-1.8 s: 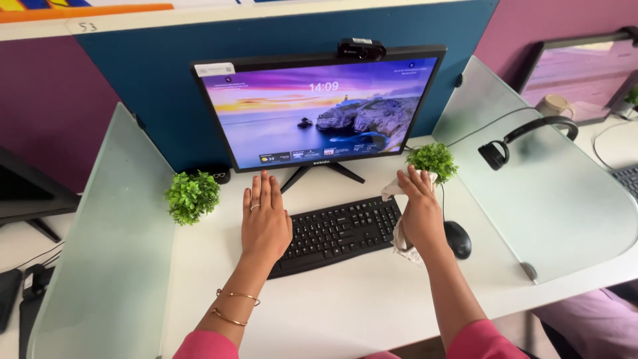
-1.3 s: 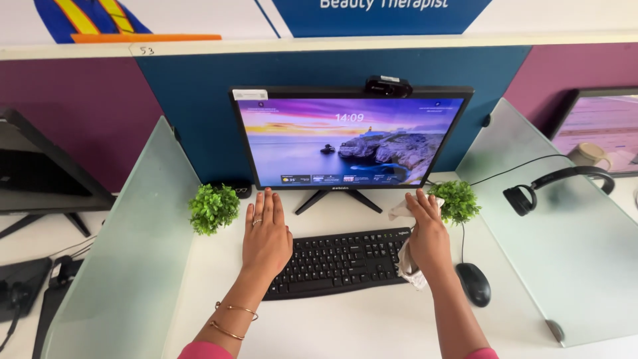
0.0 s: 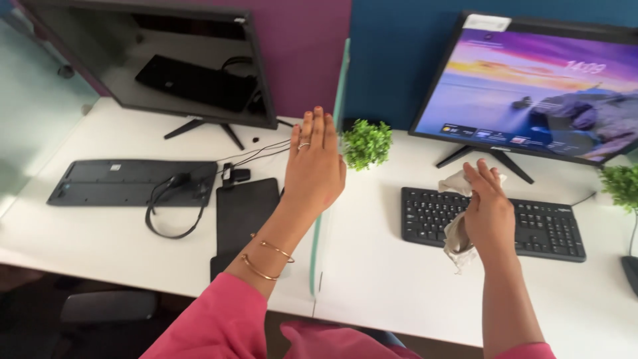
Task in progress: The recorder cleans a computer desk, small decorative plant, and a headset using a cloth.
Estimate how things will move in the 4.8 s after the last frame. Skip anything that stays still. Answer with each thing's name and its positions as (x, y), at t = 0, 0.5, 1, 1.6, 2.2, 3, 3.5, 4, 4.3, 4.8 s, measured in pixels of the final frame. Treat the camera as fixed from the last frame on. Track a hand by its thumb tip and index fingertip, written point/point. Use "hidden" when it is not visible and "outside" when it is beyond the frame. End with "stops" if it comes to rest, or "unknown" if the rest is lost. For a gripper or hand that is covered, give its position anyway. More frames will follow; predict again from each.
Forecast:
white cleaning cloth: (458, 219) (418, 198) (359, 173) (318, 160) (284, 181) (251, 168) (227, 180) (171, 188) (160, 192) (177, 190)
left hand: (337, 157)/(324, 118) (297, 164)/(284, 129) (248, 149)/(237, 111) (230, 153)/(229, 120) (223, 155)/(225, 125) (217, 155)/(218, 128) (188, 174)/(186, 148) (105, 179)/(100, 153) (95, 182)/(91, 156) (114, 181)/(107, 158)
right hand: (476, 190)/(464, 165) (432, 165)/(419, 142) (376, 136)/(364, 111) (294, 146)/(279, 116) (265, 165)/(250, 137) (260, 170)/(253, 146) (236, 181)/(232, 157) (179, 181)/(172, 157) (169, 183)/(163, 159) (182, 184)/(185, 172)

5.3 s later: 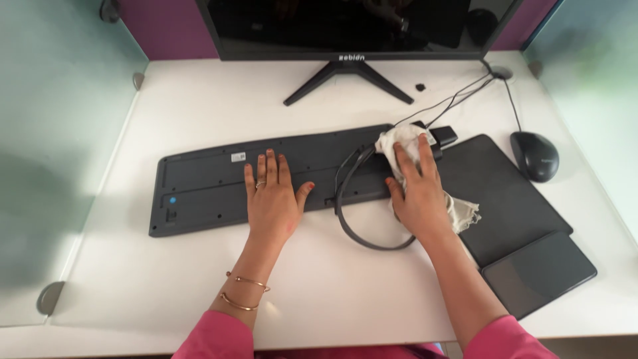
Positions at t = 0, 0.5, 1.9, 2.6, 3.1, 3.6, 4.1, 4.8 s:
white cleaning cloth: (419, 165) (429, 173) (412, 193) (433, 200) (361, 218) (360, 204) (315, 178) (331, 193)
black wired headset: (374, 197) (374, 197) (375, 169) (340, 185) (370, 208) (347, 215) (337, 184) (321, 174)
left hand: (310, 183)/(278, 157) (312, 183)/(286, 159) (316, 194)/(316, 163) (264, 184)/(283, 214) (342, 223)/(332, 230) (321, 211)/(321, 227) (304, 191)/(303, 193) (306, 193)/(300, 209)
right hand: (388, 183)/(395, 145) (444, 172)/(439, 148) (422, 174)/(415, 169) (439, 181)/(442, 181) (369, 232)/(351, 217) (389, 216)/(368, 203) (332, 229)/(306, 190) (363, 223)/(335, 196)

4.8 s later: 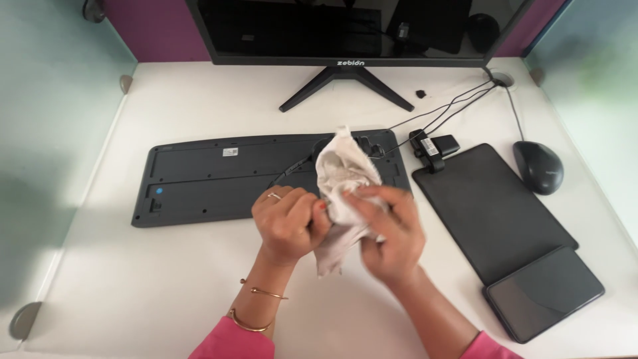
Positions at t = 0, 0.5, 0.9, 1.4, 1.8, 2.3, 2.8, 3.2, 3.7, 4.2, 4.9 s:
white cleaning cloth: (343, 194) (347, 201) (340, 205) (357, 202) (362, 194) (354, 197) (377, 198) (365, 207) (403, 167) (343, 136) (321, 178)
black wired headset: (334, 175) (324, 178) (323, 176) (326, 182) (331, 185) (327, 182) (349, 192) (344, 169) (325, 148) (303, 157) (296, 167)
left hand: (319, 193)/(311, 211) (322, 191)/(313, 206) (322, 191)/(313, 208) (324, 197)/(315, 213) (321, 199)/(313, 214) (326, 197)/(315, 213) (342, 200)/(318, 185) (303, 162)/(313, 143) (303, 180)/(312, 156) (303, 186)/(303, 178) (285, 178)/(284, 193)
right hand: (373, 225)/(349, 197) (365, 219)/(352, 193) (340, 233)/(336, 203) (381, 207)/(375, 187) (384, 221)/(371, 193) (377, 226)/(360, 203) (395, 215)/(382, 193) (383, 211)/(377, 197) (453, 162)/(470, 142) (353, 182)/(347, 157) (344, 186)/(331, 163)

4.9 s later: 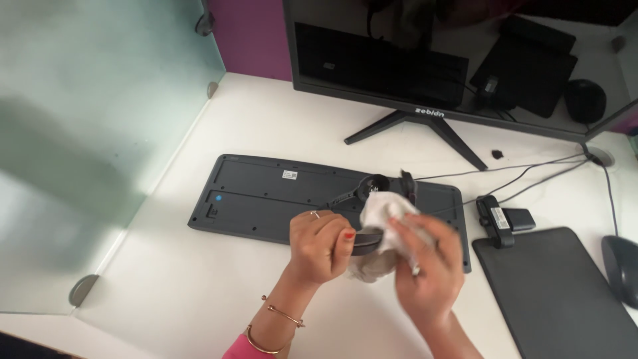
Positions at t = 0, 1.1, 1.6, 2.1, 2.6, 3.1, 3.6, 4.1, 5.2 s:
white cleaning cloth: (384, 229) (385, 186) (399, 202) (394, 215) (405, 208) (437, 235) (458, 267) (470, 289) (451, 285)
black wired headset: (364, 214) (363, 187) (362, 195) (363, 201) (372, 194) (399, 231) (413, 263) (414, 270) (413, 270)
left hand: (352, 223)/(345, 236) (342, 189)/(336, 206) (352, 199)/(341, 216) (356, 203)/(344, 219) (359, 204)/(346, 221) (392, 241)/(376, 250) (405, 273)/(387, 278) (409, 284)/(393, 291) (420, 292)/(404, 290)
right hand: (405, 243)/(400, 219) (409, 185)/(412, 164) (402, 198)/(398, 164) (395, 211)/(394, 191) (417, 202)/(415, 180) (446, 238)/(453, 213) (465, 295)/(473, 270) (449, 320)/(456, 300) (433, 316)/(453, 286)

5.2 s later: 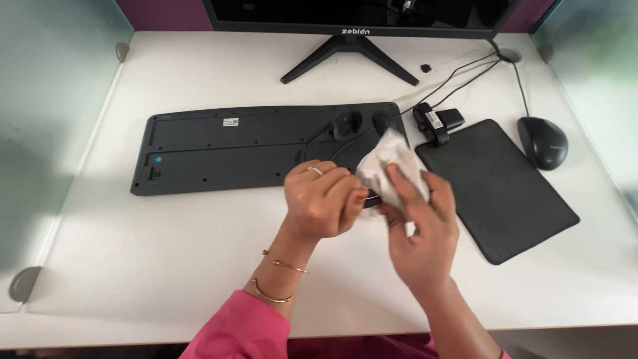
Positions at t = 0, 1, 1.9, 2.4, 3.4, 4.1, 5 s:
white cleaning cloth: (392, 172) (436, 117) (360, 180) (409, 142) (403, 154) (382, 169) (427, 186)
black wired headset: (354, 165) (423, 178) (346, 138) (355, 155) (360, 153) (360, 133) (394, 134)
left hand: (362, 180)/(351, 187) (360, 174)/(358, 191) (304, 162)/(305, 111) (313, 174)/(322, 119) (316, 169)/(327, 111) (315, 166)/(297, 101) (336, 150)/(323, 127)
right hand: (383, 206)/(392, 170) (462, 124)/(483, 126) (353, 217)/(353, 187) (418, 164)/(412, 144) (418, 158)/(416, 139) (400, 191)/(395, 177) (463, 172)/(474, 153)

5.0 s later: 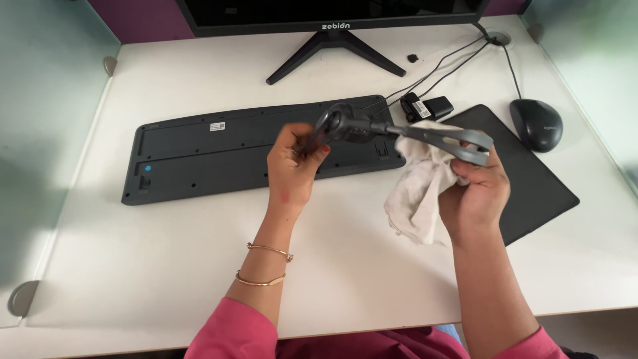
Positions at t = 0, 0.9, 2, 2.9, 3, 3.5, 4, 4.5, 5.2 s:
white cleaning cloth: (424, 184) (500, 121) (406, 150) (438, 140) (397, 156) (405, 151) (376, 175) (390, 185) (386, 180)
black wired headset: (389, 135) (417, 149) (396, 150) (385, 155) (379, 147) (380, 146) (381, 141) stops
left hand: (333, 153)/(320, 131) (354, 173)/(348, 142) (361, 179)/(348, 158) (370, 186)/(354, 159) (365, 187)/(352, 160) (369, 188)/(359, 161) (367, 186)/(362, 165) stops
right hand: (459, 169)/(468, 149) (480, 149)/(497, 131) (399, 185)/(393, 154) (427, 170)/(431, 130) (388, 185)/(394, 144) (399, 175)/(395, 161) (381, 199)/(377, 183) (362, 219)/(363, 211) (382, 182)/(399, 161)

